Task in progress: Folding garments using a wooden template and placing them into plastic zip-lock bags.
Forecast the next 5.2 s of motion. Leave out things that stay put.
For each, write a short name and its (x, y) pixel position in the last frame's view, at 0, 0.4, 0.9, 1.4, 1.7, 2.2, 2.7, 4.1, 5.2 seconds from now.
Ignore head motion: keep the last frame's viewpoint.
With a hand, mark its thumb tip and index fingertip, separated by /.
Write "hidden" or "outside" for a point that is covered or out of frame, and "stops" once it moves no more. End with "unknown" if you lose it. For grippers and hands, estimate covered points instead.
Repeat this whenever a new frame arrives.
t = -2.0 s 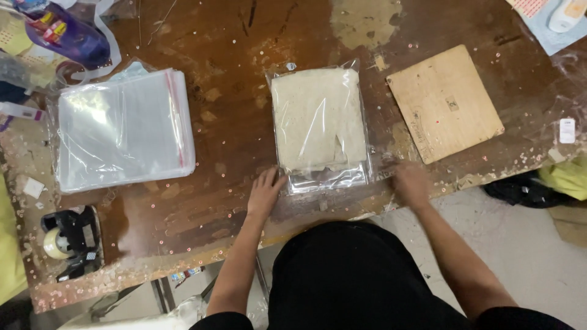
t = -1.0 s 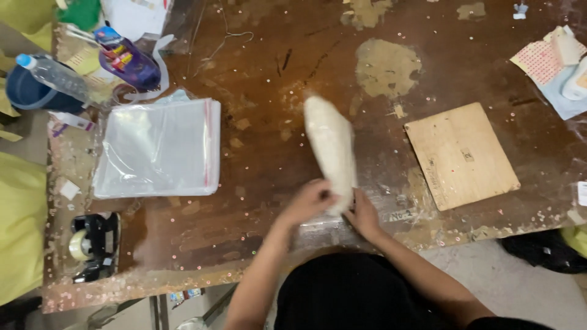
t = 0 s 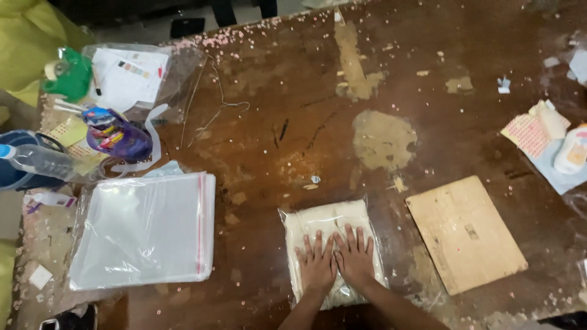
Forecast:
cream garment in clear plastic bag: (332, 249) (332, 243) (437, 42) hidden hidden hidden hidden hidden hidden
left hand: (336, 255)/(331, 235) (321, 238)/(330, 229) (316, 264)/(318, 258) (372, 326)/(374, 303) outside outside outside outside outside
right hand: (337, 252)/(336, 232) (318, 307)/(310, 299) (366, 159)/(365, 150) (373, 310)/(371, 292) outside outside outside outside unknown

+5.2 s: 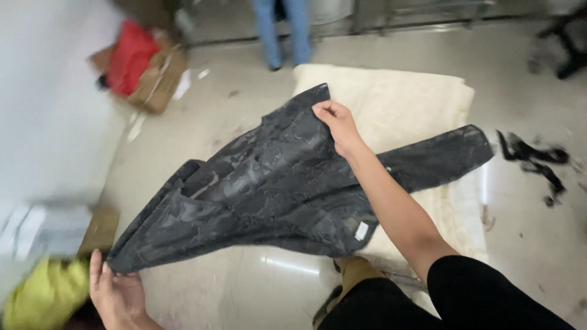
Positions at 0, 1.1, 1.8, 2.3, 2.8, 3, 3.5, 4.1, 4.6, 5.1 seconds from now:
dark grey patterned garment: (289, 188) outside outside outside outside outside outside outside outside outside
left hand: (111, 266)/(95, 254) outside unknown
right hand: (316, 109)/(314, 113) outside outside outside unknown

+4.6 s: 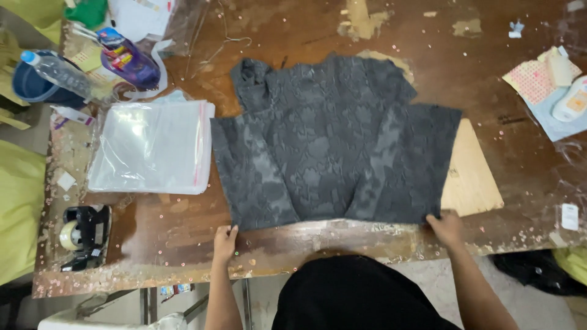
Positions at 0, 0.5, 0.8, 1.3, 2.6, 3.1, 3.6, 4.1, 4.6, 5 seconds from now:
dark grey patterned garment: (332, 147) (333, 156) (333, 156) (333, 156) (333, 156) (329, 161) (331, 165) (343, 154) (343, 140) (343, 140)
square wooden folding template: (466, 172) (468, 168) (468, 172) (500, 156) (317, 99) (321, 93) stops
left hand: (235, 227)/(236, 229) (287, 211)/(275, 196) (327, 229)/(321, 211) (337, 233)/(338, 215) (284, 134)/(277, 124) (230, 220)/(215, 219) (243, 231)/(242, 214) (309, 234)/(316, 216) (273, 203)/(263, 192) (275, 208)/(270, 184)
right hand: (426, 215)/(433, 217) (468, 192)/(478, 189) (466, 182)/(503, 188) (516, 185)/(537, 190) (315, 141)/(320, 123) (261, 154)/(269, 141) (225, 159)/(231, 154) (329, 148)/(341, 139) (244, 110)/(255, 99) (245, 106)/(248, 106)

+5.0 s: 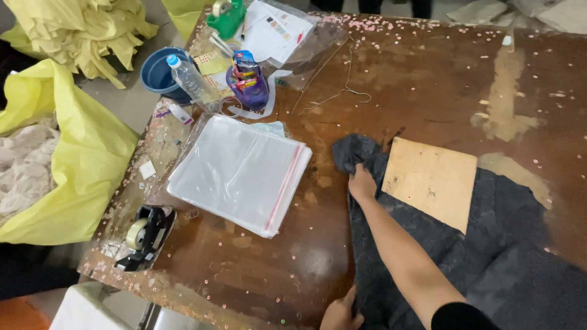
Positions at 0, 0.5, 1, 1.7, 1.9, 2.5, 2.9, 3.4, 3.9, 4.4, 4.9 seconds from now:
dark grey patterned garment: (449, 252) (468, 273) (462, 276) (460, 277) (462, 280) (463, 280) (472, 288) (457, 277) (444, 267) (466, 287) (449, 269)
left hand: (359, 315)/(359, 280) outside outside outside outside outside outside outside/(420, 328) outside outside outside
right hand: (352, 174)/(354, 173) (424, 292)/(425, 288) outside outside outside outside (383, 241)/(382, 222) (502, 284)/(523, 278) (534, 313)/(539, 313) outside (531, 322)/(560, 329)

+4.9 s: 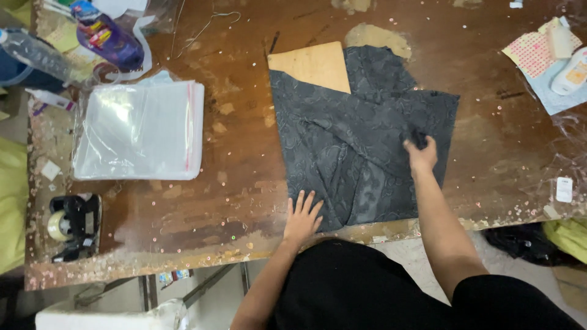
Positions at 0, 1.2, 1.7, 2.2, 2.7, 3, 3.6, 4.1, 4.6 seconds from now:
dark grey patterned garment: (360, 142) (357, 143) (358, 142) (342, 135) (325, 135) (327, 136) (334, 130) (314, 134) (316, 145)
left hand: (321, 218)/(322, 201) (335, 190)/(333, 184) (436, 189)/(452, 187) (360, 198)/(360, 192) (296, 210)/(299, 203) (330, 201)/(340, 192) (377, 190)/(366, 189) (325, 221)/(315, 227) (327, 222)/(322, 217)
right hand: (406, 142)/(428, 138) (364, 199)/(367, 191) (454, 109)/(460, 113) (350, 95)/(351, 89) (273, 130)/(273, 126) (337, 112)/(339, 109) (391, 70)/(396, 68) (269, 158)/(265, 146) (357, 229)/(357, 208)

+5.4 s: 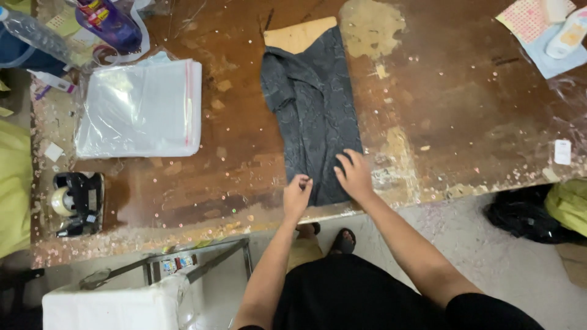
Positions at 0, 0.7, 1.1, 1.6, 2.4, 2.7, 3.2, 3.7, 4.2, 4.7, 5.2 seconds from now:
dark grey patterned garment: (314, 119) (307, 115) (291, 92) (314, 115) (314, 113) (314, 111) (317, 95) (324, 103) (316, 102) (315, 75) (308, 68)
left hand: (310, 180)/(306, 178) (259, 99)/(256, 100) (185, 73)/(191, 69) (210, 132)/(201, 135) (217, 135)/(212, 138) (208, 120)/(204, 120) (358, 43)/(355, 34) (325, 66)/(320, 57) (280, 162)/(290, 145) (284, 87)/(289, 98) (270, 55)/(263, 58)
right hand: (337, 167)/(337, 156) (319, 168)/(323, 156) (321, 167)/(324, 155) (325, 152)/(328, 148) (367, 12)/(370, 8) (399, 82)/(410, 70) (368, 52)/(357, 53) (379, 67)/(380, 68) (367, 136)/(361, 126) (345, 90)/(352, 90) (335, 50)/(347, 52)

